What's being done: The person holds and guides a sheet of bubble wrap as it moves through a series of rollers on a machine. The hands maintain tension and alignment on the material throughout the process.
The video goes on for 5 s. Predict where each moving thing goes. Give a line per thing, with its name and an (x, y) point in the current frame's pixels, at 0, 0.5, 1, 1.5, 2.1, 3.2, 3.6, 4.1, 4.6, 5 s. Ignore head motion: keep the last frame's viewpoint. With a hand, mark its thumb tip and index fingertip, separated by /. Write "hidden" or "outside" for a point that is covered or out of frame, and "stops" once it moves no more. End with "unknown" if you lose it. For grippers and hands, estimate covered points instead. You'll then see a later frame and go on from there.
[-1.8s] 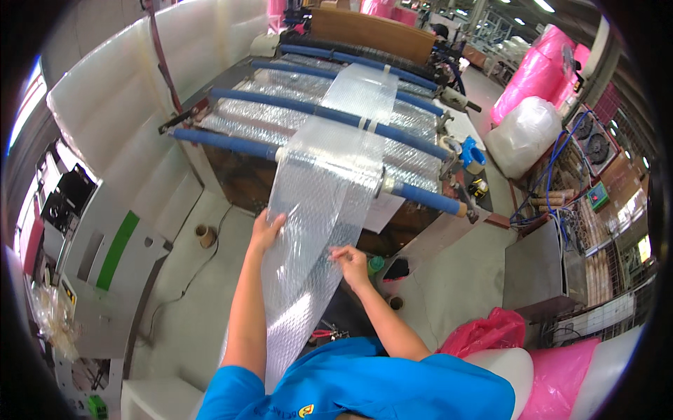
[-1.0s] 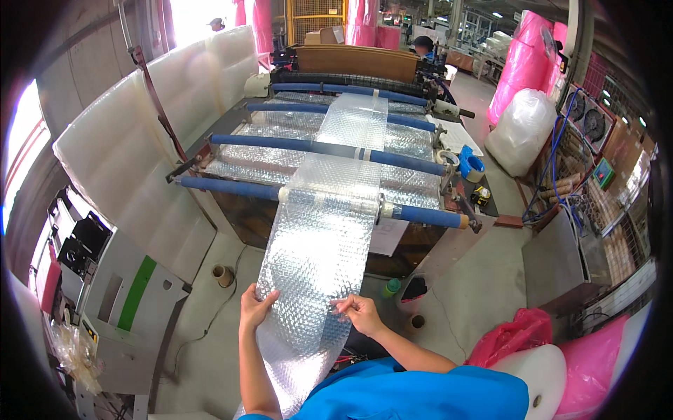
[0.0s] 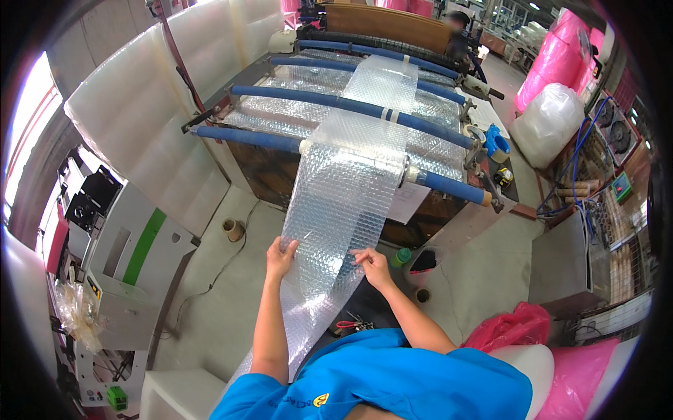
left hand: (296, 242)/(291, 245) (298, 242)/(294, 245) (307, 219)/(299, 219) (314, 227)/(298, 219) (294, 249)/(287, 247) (297, 246)/(290, 245) (301, 247)/(293, 245) (317, 196)/(306, 195) (306, 249)/(289, 240) (291, 251)/(279, 244)
right hand: (359, 256)/(359, 263) (361, 255)/(373, 233) (369, 234)/(388, 210) (369, 233)/(378, 209) (367, 236)/(362, 229) (369, 235)/(364, 228) (371, 236)/(367, 229) (385, 193)/(382, 185) (354, 273)/(355, 253) (377, 217)/(372, 210)

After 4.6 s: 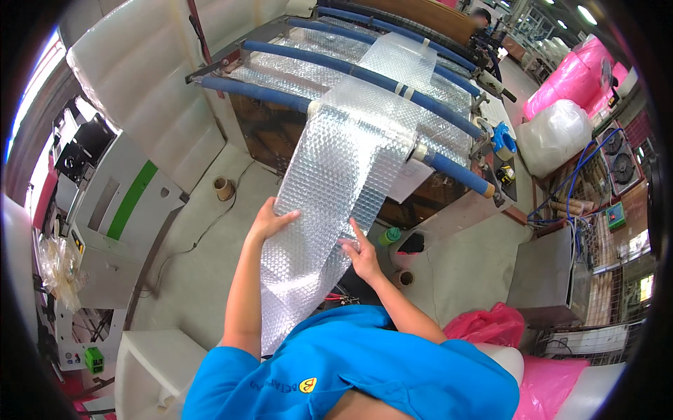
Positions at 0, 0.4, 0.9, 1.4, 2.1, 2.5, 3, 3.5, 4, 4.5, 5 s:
clear bubble wrap sheet: (331, 189) (334, 181) (336, 182) (335, 183) (337, 183) (338, 175) (330, 186) (336, 184) stops
left hand: (300, 213)/(282, 202) (285, 213)/(273, 204) (289, 214)/(278, 209) (288, 213)/(281, 212) (292, 207)/(287, 209) (309, 156)/(297, 157) (279, 220)/(268, 211) (290, 216)/(282, 219) (286, 218)/(277, 219) (290, 220)/(281, 221) (291, 217)/(282, 219)
right hand: (346, 243)/(350, 223) (377, 189)/(373, 181) (379, 188)/(376, 180) (378, 188)/(374, 181) (371, 211)/(369, 204) (387, 167)/(387, 161) (346, 230)/(338, 239) (357, 221)/(345, 231) (354, 225)/(350, 240) stops

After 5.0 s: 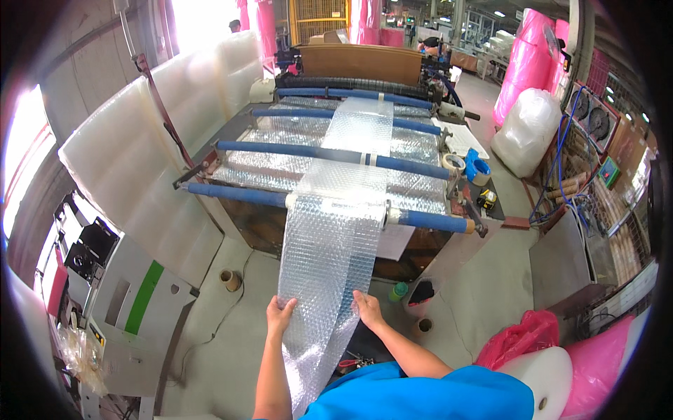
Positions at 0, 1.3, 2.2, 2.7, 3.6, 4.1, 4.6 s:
left hand: (296, 300)/(288, 302) (294, 301)/(288, 301) (293, 301)/(290, 303) (295, 299)/(290, 299) (312, 254)/(291, 250) (289, 293)/(275, 292) (300, 286)/(291, 289)
right hand: (356, 291)/(353, 306) (352, 294)/(352, 304) (353, 295)/(353, 304) (355, 293)/(354, 304) (362, 258)/(362, 268) (348, 306)/(350, 321) (353, 292)/(355, 303)

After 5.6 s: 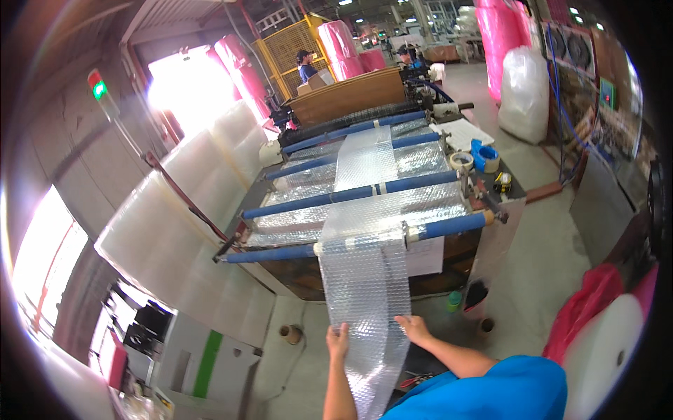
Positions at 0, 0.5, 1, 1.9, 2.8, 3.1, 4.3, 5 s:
left hand: (346, 324)/(342, 328) (345, 295)/(341, 297) (348, 319)/(337, 320) (352, 318)/(346, 326) (354, 321)/(343, 332) (355, 325)/(345, 336) (330, 332)/(321, 333) (354, 319)/(344, 321)
right hand: (397, 318)/(402, 326) (397, 287)/(405, 295) (392, 305)/(396, 312) (402, 318)/(406, 326) (402, 320)/(406, 326) (403, 326)/(409, 331) (396, 323)/(399, 335) (402, 305)/(408, 314)

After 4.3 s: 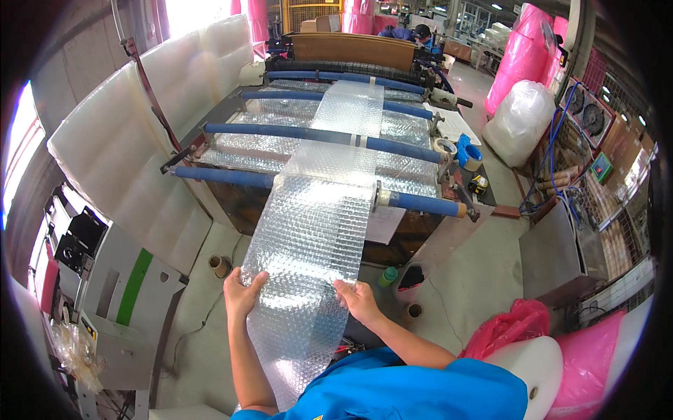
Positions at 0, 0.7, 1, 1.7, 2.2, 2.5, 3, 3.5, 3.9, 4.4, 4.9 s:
left hand: (267, 277)/(256, 276) (290, 267)/(279, 267) (289, 265)/(279, 266) (289, 271)/(280, 270) (294, 221)/(279, 219) (288, 284)/(275, 279) (255, 290)/(250, 294) (282, 282)/(277, 287) (288, 274)/(281, 278) (286, 276)/(280, 281) (286, 248)/(278, 252)
right hand: (338, 284)/(338, 297) (343, 265)/(345, 275) (342, 265)/(345, 275) (341, 272)/(345, 283) (354, 216)/(349, 230) (341, 270)/(337, 282) (339, 296)/(336, 315) (343, 286)/(342, 295) (344, 274)/(347, 280) (344, 276)/(345, 283) (349, 251)/(348, 261)

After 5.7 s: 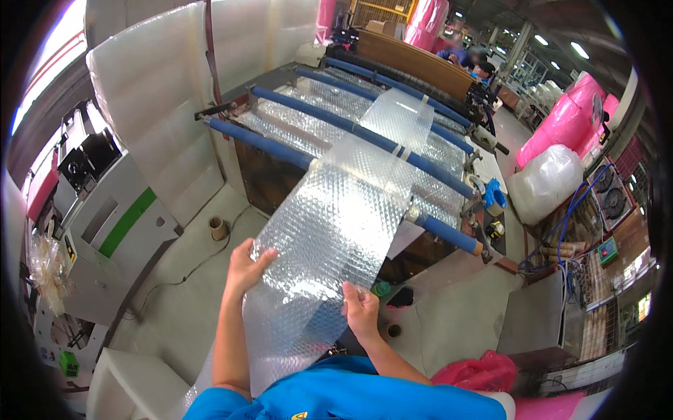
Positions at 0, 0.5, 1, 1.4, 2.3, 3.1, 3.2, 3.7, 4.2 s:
clear bubble wrap sheet: (326, 236) (334, 234) (331, 237) (332, 237) (341, 223) (321, 241) (325, 242) (331, 236) (334, 236)
left hand: (274, 254)/(265, 254) (295, 253)/(280, 252) (294, 256)/(280, 256) (292, 255)/(283, 259) (316, 206)/(306, 206) (272, 269)/(255, 265) (280, 270)/(266, 266) (292, 261)/(279, 259) (291, 262)/(281, 266)
right hand: (347, 286)/(346, 305) (345, 274)/(345, 277) (343, 274)/(343, 282) (344, 275)/(343, 282) (369, 235)/(364, 246) (331, 309)/(332, 327) (332, 305)/(333, 321) (340, 287)/(341, 297) (338, 287)/(339, 294)

